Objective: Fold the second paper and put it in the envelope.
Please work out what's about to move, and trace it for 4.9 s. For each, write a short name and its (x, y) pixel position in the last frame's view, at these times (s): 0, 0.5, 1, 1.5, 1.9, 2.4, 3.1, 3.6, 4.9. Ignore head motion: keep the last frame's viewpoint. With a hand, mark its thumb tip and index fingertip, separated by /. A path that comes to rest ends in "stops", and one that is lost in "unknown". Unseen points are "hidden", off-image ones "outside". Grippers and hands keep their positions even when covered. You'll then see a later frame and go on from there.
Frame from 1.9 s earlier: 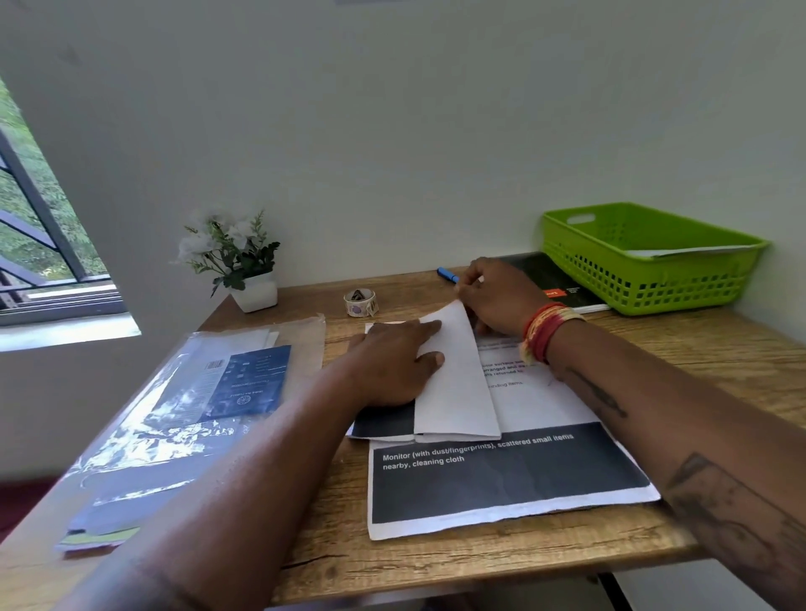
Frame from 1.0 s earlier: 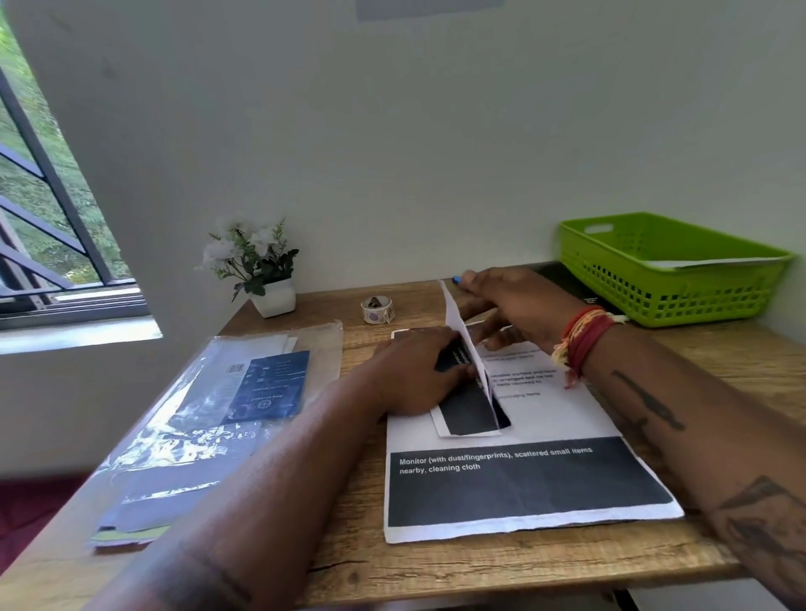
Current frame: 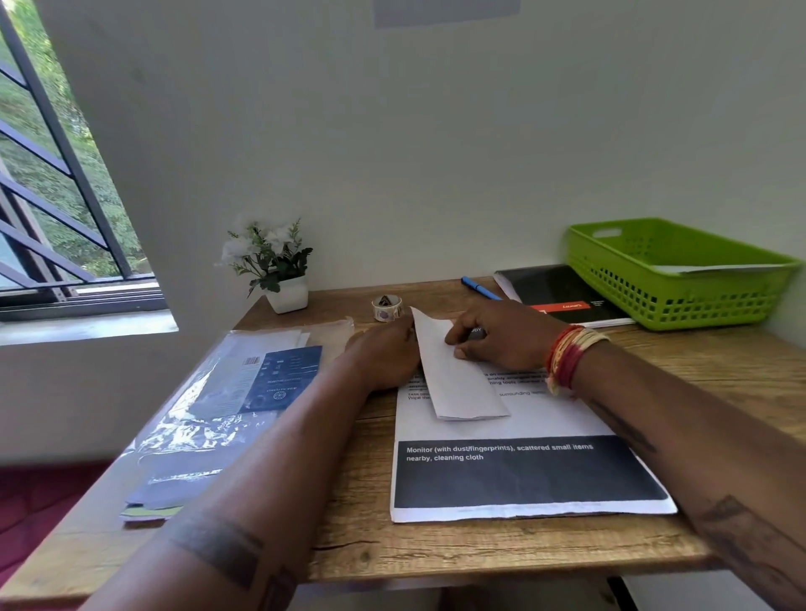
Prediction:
left hand: (421, 333)/(421, 322) (427, 342)/(421, 315) (446, 347)/(455, 332) (448, 349)/(459, 327) (447, 350)/(458, 328) (447, 351)/(446, 324) (445, 350)/(445, 323) (446, 350)/(446, 325) (440, 336)/(444, 312)
right hand: (456, 348)/(447, 339) (451, 352)/(446, 339) (451, 353)/(453, 345) (471, 369)/(488, 354) (492, 402)/(503, 383) (479, 363)/(459, 354) (474, 329)/(445, 322) (456, 342)/(460, 313) (485, 369)/(472, 336)

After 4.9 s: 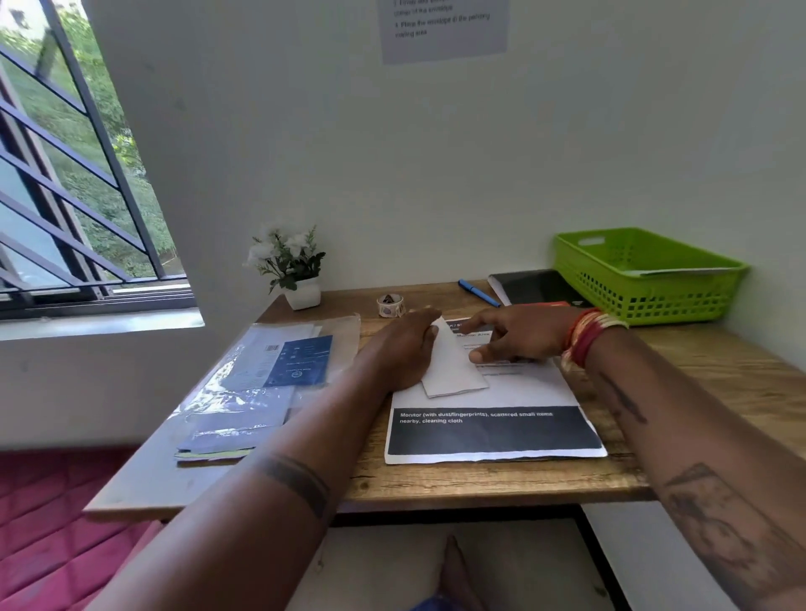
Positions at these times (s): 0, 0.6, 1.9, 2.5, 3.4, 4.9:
folded white paper: (447, 360) (429, 367) stops
white envelope: (239, 413) (260, 415) (230, 383) (214, 392) (173, 361) (360, 357)
left hand: (433, 327)/(438, 308) (254, 356)/(268, 360) (182, 351)/(173, 331) (227, 405)/(210, 376) (216, 402)/(141, 319) (445, 367)/(429, 305)
right hand: (469, 353)/(462, 328) (280, 431)/(285, 392) (237, 372)/(229, 361) (187, 390)/(199, 388) (149, 253)/(86, 243) (429, 320)/(426, 307)

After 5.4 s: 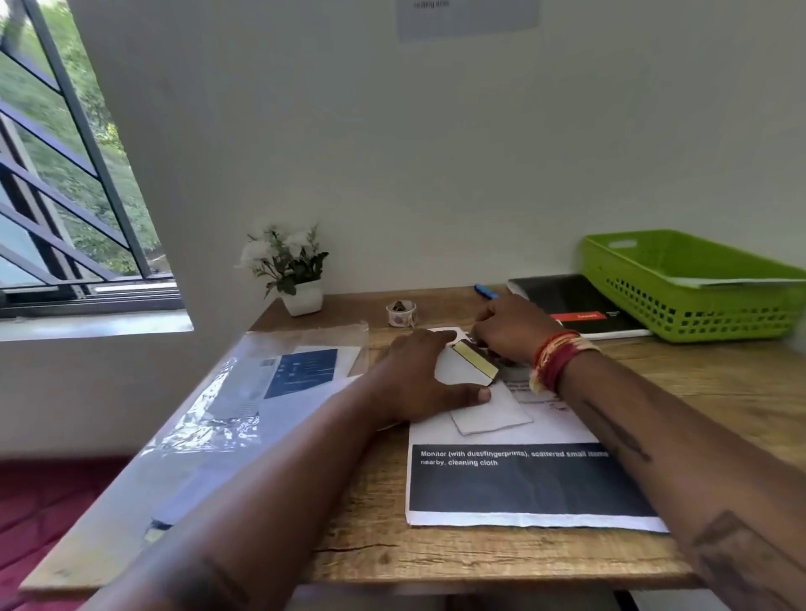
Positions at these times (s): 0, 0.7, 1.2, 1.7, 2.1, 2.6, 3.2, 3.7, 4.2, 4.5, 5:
folded white paper: (485, 401) (485, 378) (500, 361) (548, 273) (531, 291) (518, 305) (488, 305) (486, 286) (478, 299) hidden hidden
white envelope: (378, 387) (380, 393) (380, 390) (377, 390) (377, 388) (374, 390) (364, 386) (352, 366) (360, 358) (369, 355) (372, 360)
left hand: (487, 395)/(453, 331) (489, 399)/(472, 337) (486, 393)/(475, 337) (484, 388)/(469, 334) (483, 383)/(469, 326) (481, 384)/(463, 322) (471, 370)/(450, 302) (468, 352)/(457, 261) (473, 349)/(467, 260) (474, 355)/(477, 268) (486, 360)/(479, 277)
right hand: (482, 327)/(483, 335) (468, 326)/(461, 302) (486, 331)/(480, 325) (556, 269)/(540, 264) (538, 290)/(522, 288) (519, 300)/(508, 297) (473, 317)/(477, 297) (517, 270)/(535, 234) (485, 288)/(491, 258) (470, 295)/(478, 251) (470, 309)/(475, 268)

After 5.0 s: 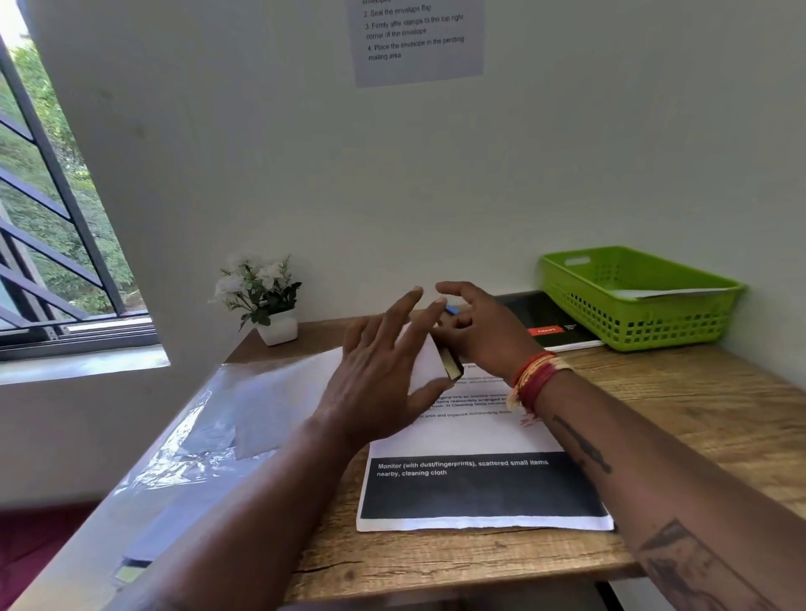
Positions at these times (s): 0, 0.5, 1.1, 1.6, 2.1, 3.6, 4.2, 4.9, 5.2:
white envelope: (340, 384) (369, 394) (368, 398) (368, 400) (369, 397) (370, 401) (368, 402) (370, 396) (373, 375)
left hand: (447, 378)/(435, 301) (429, 386)/(436, 376) (430, 368)/(443, 360) (469, 380)/(452, 361) (480, 383)/(445, 357) (449, 355)/(441, 354) (446, 353)/(438, 352) (440, 342)/(436, 344) (442, 324)/(436, 310)
right hand: (432, 330)/(435, 291) (450, 360)/(457, 331) (451, 336)/(457, 352) (458, 355)/(456, 361) (459, 357)/(457, 360) (460, 386)/(490, 380) (452, 383)/(496, 382) (453, 370)/(485, 379) (450, 350)/(472, 361)

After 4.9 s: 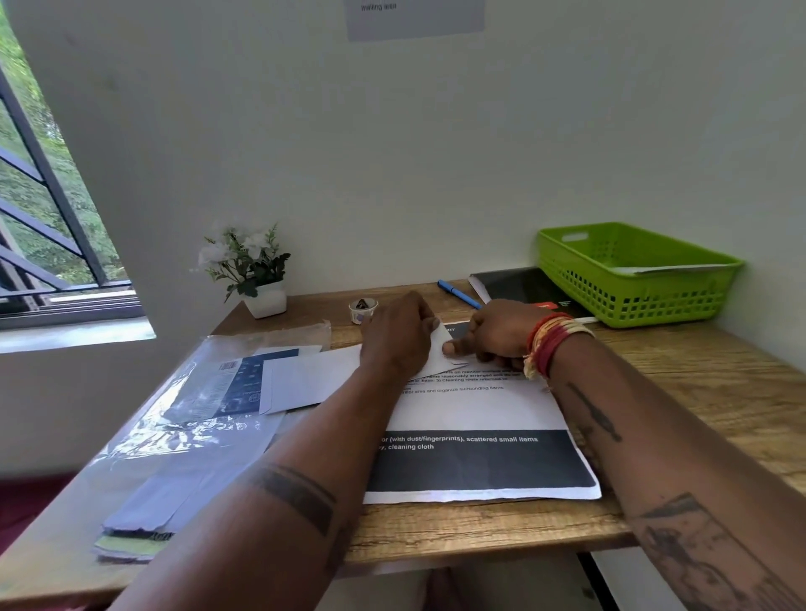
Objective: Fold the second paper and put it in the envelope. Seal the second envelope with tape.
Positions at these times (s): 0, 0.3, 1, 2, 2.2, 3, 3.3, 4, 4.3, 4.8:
white envelope: (359, 369) (361, 347) (446, 284) (448, 375) (445, 386) (453, 386) (455, 385) (448, 376) (431, 374) (431, 374)
small roll of patterned tape: (363, 310) (363, 310) (363, 310) (363, 310) (363, 310) (363, 310) (363, 310) (363, 310) (370, 311) (407, 291)
left hand: (431, 316)/(427, 318) (434, 297)/(428, 282) (395, 233)/(404, 253) (406, 363)/(408, 343) (428, 373)/(421, 345) (419, 376)/(412, 346) (415, 377)/(411, 347) (411, 375)/(408, 353) (361, 332)/(370, 305) (409, 295)/(402, 295)
right hand: (444, 345)/(476, 354) (442, 324)/(464, 335) (422, 300)/(408, 237) (441, 384)/(435, 352) (450, 381)/(444, 349) (454, 379)/(460, 344) (483, 373)/(504, 339) (426, 331)/(405, 342) (422, 331)/(403, 335) (412, 301)/(421, 285)

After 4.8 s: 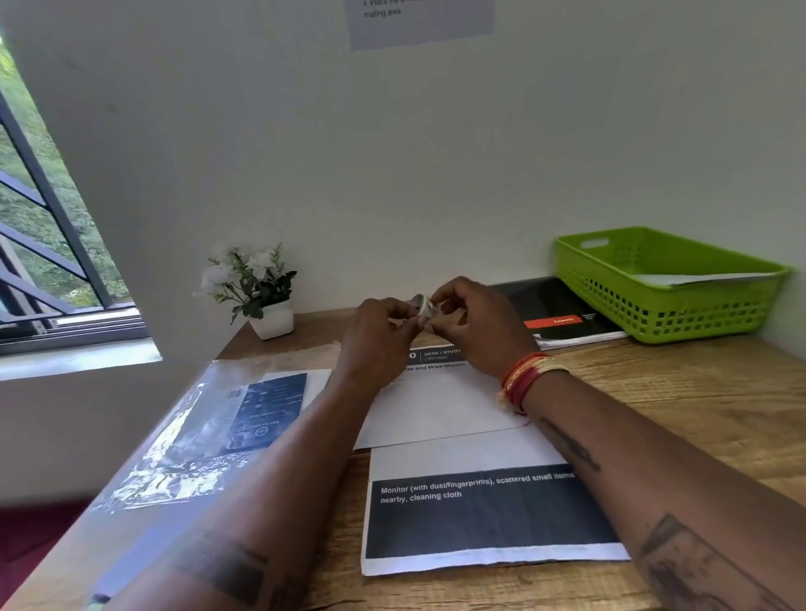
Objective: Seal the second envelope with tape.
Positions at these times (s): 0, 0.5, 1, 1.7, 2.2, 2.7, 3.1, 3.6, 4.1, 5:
white envelope: (447, 403) (447, 403) (447, 403) (447, 403) (447, 403) (447, 403) (447, 403) (475, 397) stops
small roll of patterned tape: (421, 310) (419, 316) hidden hidden hidden hidden (370, 333) stops
small piece of tape: hidden (445, 304) (432, 307) (431, 318) (433, 313) (434, 314) (439, 313) (543, 346) (544, 364) (546, 365)
left hand: (423, 314)/(415, 314) (416, 322)/(410, 320) (382, 314)/(376, 308) (416, 308)/(428, 321) (429, 308)/(428, 311) (440, 324)/(430, 312) (440, 325)/(429, 311) (511, 368)/(501, 372) (520, 376)/(522, 362) (513, 375)/(548, 364)
right hand: (427, 321)/(435, 304) (450, 301)/(454, 305) (442, 315)/(441, 310) (436, 322)/(446, 313) (434, 309)/(438, 313) (438, 306)/(436, 308) (439, 310)/(441, 309) (543, 335)/(545, 343) (538, 362)/(547, 363) (534, 365)/(573, 368)

